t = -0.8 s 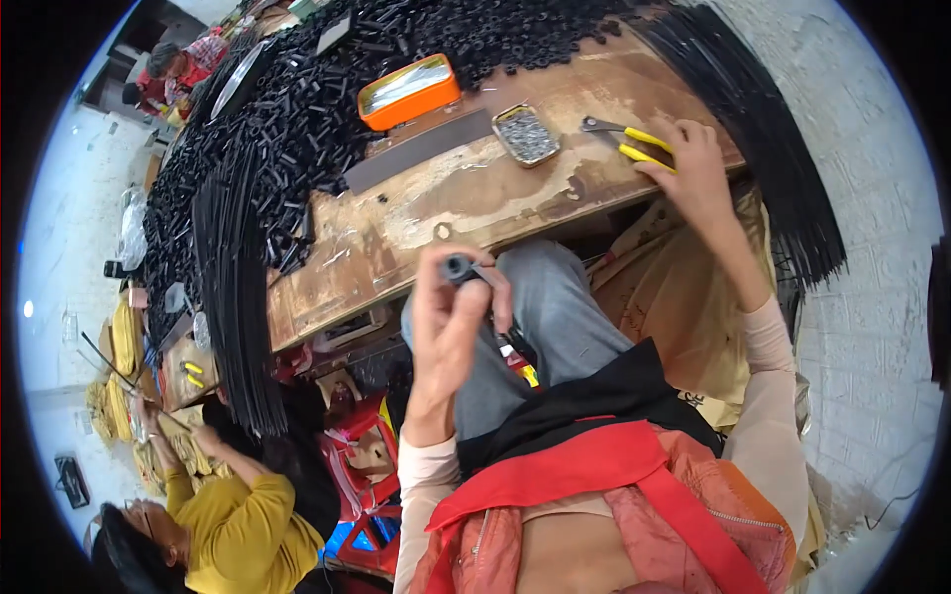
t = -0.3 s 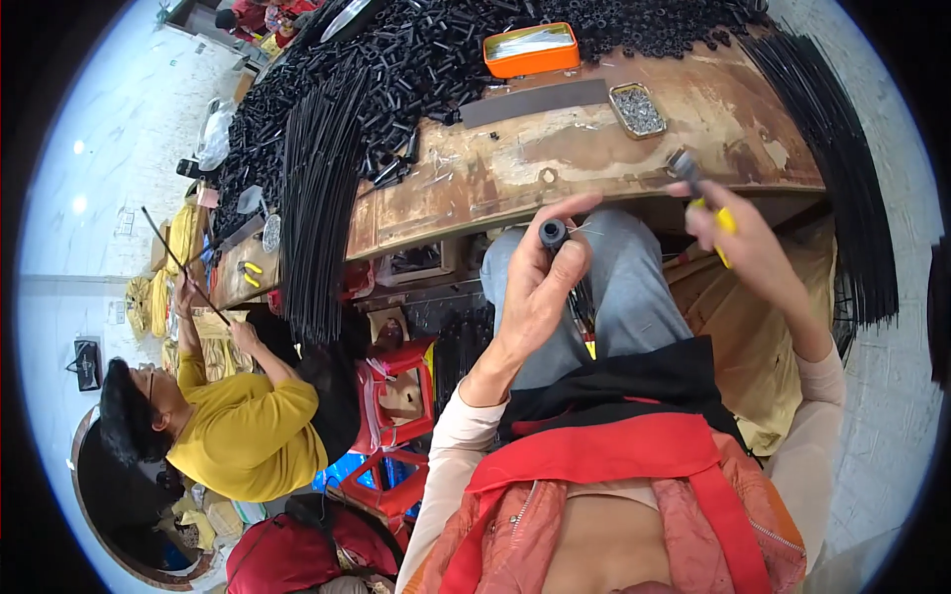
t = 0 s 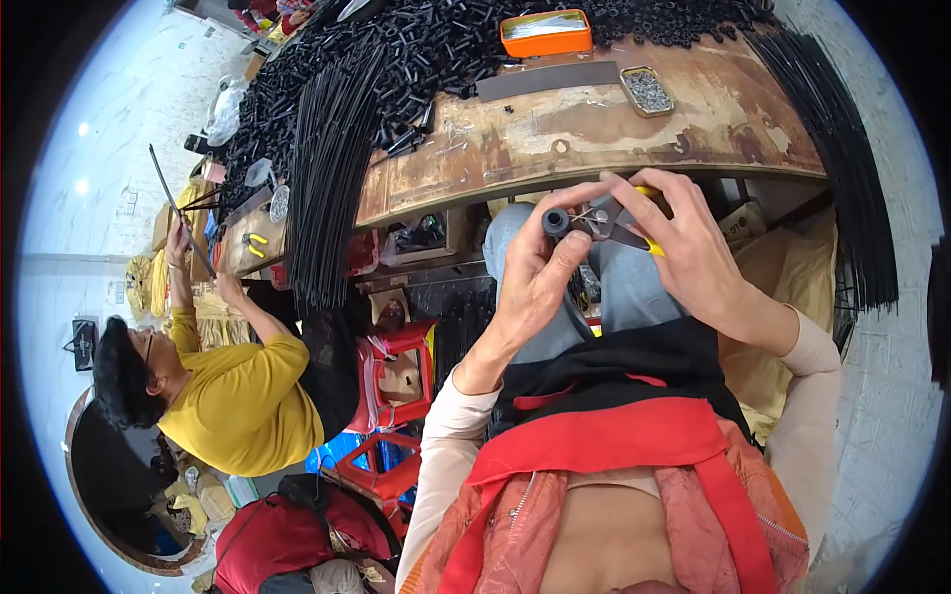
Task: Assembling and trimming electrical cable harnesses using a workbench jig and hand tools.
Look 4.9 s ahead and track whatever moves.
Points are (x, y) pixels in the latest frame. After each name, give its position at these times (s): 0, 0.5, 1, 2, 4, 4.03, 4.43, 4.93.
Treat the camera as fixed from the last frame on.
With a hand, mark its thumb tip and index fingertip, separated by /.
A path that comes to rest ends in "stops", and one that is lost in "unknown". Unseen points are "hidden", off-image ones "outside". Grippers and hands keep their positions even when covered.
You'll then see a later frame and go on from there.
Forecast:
yellow-handled cutting pliers: (626, 220) (640, 331) (632, 273) (628, 264) (640, 193) (638, 195) (633, 193) (642, 188)
black rod assembly with round plastic cap: (562, 242) (569, 308) (550, 266) (558, 256) (572, 235) (572, 236) (574, 235) (569, 242)
left hand: (585, 233)/(587, 186) (601, 327)/(610, 275) (577, 271)/(591, 232) (583, 256)/(572, 237) (555, 211)/(602, 192) (555, 212)/(602, 194) stops
right hand: (652, 231)/(616, 184) (658, 377)/(642, 337) (660, 318)/(647, 270) (640, 289)/(634, 279) (613, 226)/(609, 210) (612, 227)/(609, 211) (609, 227)/(606, 204) (605, 228)/(602, 214)

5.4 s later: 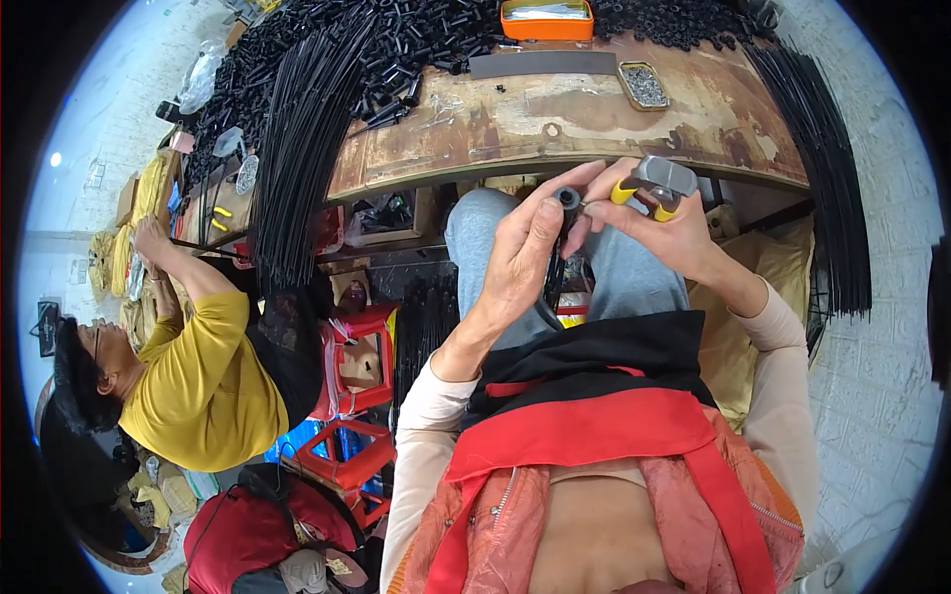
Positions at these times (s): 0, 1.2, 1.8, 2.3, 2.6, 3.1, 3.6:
yellow-handled cutting pliers: (649, 192) (639, 192) (640, 199) (609, 184) (625, 235) (640, 255) (628, 204)
black rod assembly with round plastic cap: (563, 221) (549, 217) (550, 222) (535, 206) (558, 214) (558, 230) (499, 197)
left hand: (553, 197)/(593, 173) (533, 191)/(577, 169) (536, 201)/(576, 171) (515, 173)/(562, 150) (545, 184)/(586, 209) (544, 202)/(582, 225) (487, 160)/(519, 170)
right hand: (599, 212)/(595, 206) (583, 209)/(579, 199) (583, 217)/(581, 202) (613, 209)/(615, 218) (636, 259)/(620, 241) (640, 273)/(642, 288) (645, 228)/(640, 211)

